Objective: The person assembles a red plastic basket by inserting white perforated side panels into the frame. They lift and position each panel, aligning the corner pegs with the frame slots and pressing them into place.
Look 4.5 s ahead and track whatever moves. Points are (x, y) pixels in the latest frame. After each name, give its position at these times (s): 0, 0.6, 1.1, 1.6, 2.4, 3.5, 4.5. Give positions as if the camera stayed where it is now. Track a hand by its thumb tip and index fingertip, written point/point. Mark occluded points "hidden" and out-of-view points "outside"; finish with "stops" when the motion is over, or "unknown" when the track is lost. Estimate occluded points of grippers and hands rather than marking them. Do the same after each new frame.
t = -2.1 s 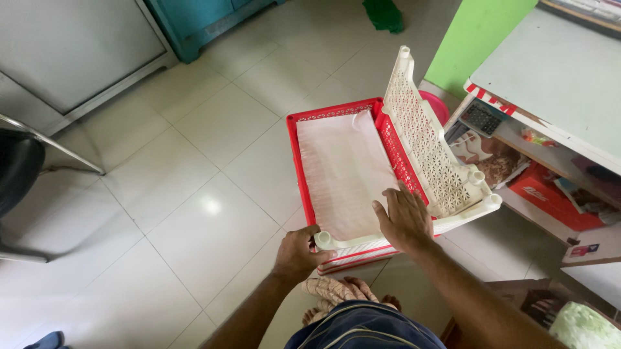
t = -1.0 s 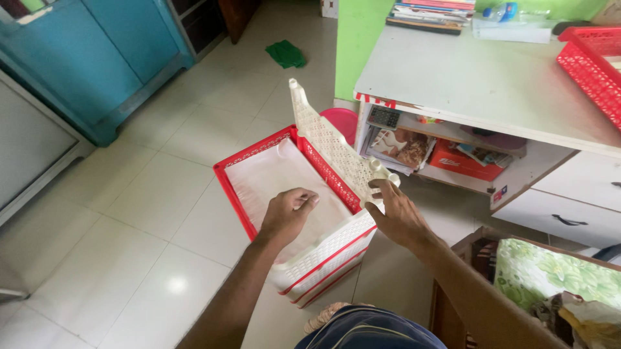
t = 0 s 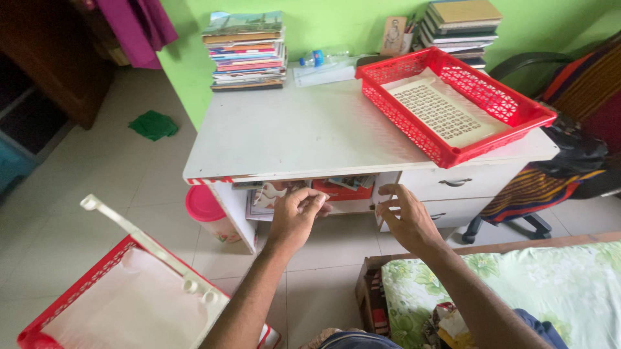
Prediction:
white perforated side panel: (439, 110) (439, 110) (439, 110) (431, 111) (428, 83) (393, 127) (202, 237)
left hand: (322, 196)/(327, 199) (378, 150)/(382, 157) (401, 96)/(405, 104) (428, 96)/(433, 112) (425, 94)/(424, 95) (380, 163)/(382, 157) (90, 284)/(125, 252)
right hand: (381, 208)/(382, 192) (422, 178)/(422, 173) (445, 122)/(446, 120) (450, 133)/(452, 131) (471, 113)/(478, 117) (447, 207)/(445, 201) (299, 291)/(300, 263)

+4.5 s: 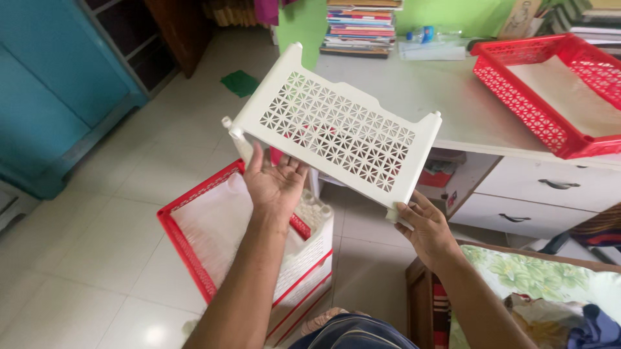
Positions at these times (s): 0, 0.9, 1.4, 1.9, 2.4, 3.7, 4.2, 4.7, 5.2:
white perforated side panel: (337, 132) (275, 251) (232, 319) (53, 333) (37, 342) outside (93, 168) (165, 148) (188, 156)
left hand: (255, 142)/(274, 132) (139, 251)/(179, 243) outside/(154, 322) outside outside outside (73, 214)/(77, 200) (114, 186)/(126, 174) (137, 194)/(151, 187)
right hand: (400, 205)/(398, 188) (383, 306)/(393, 272) (355, 335)/(374, 298) outside (247, 343)/(243, 342) (103, 233)/(102, 239) (136, 156)/(147, 170) (180, 147)/(181, 159) (197, 164)/(199, 168)

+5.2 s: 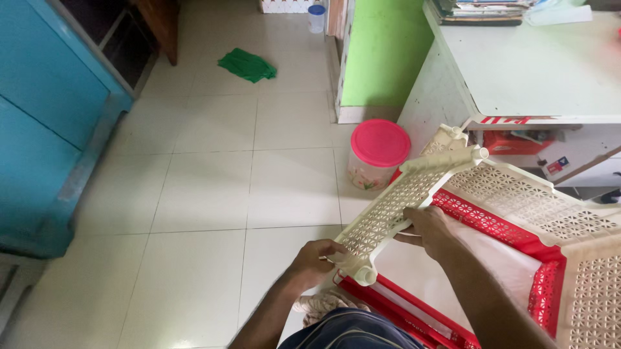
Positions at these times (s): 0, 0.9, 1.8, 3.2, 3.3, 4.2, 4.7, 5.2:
white perforated side panel: (400, 206) (404, 184) (392, 178) (373, 174) (378, 178) (380, 175) (396, 179) (401, 182)
left hand: (335, 268)/(347, 254) (363, 252)/(371, 217) (370, 221)/(381, 218) (355, 141)/(334, 123) (391, 169)/(366, 166) (383, 205)/(375, 194) (383, 212)/(381, 201) (389, 209)/(386, 198)
right hand: (404, 212)/(397, 215) (388, 193)/(392, 205) (387, 200)/(385, 202) (411, 206)/(419, 216) (411, 208)/(418, 217) (368, 248)/(384, 242) (362, 251)/(376, 256) (359, 231)/(372, 249)

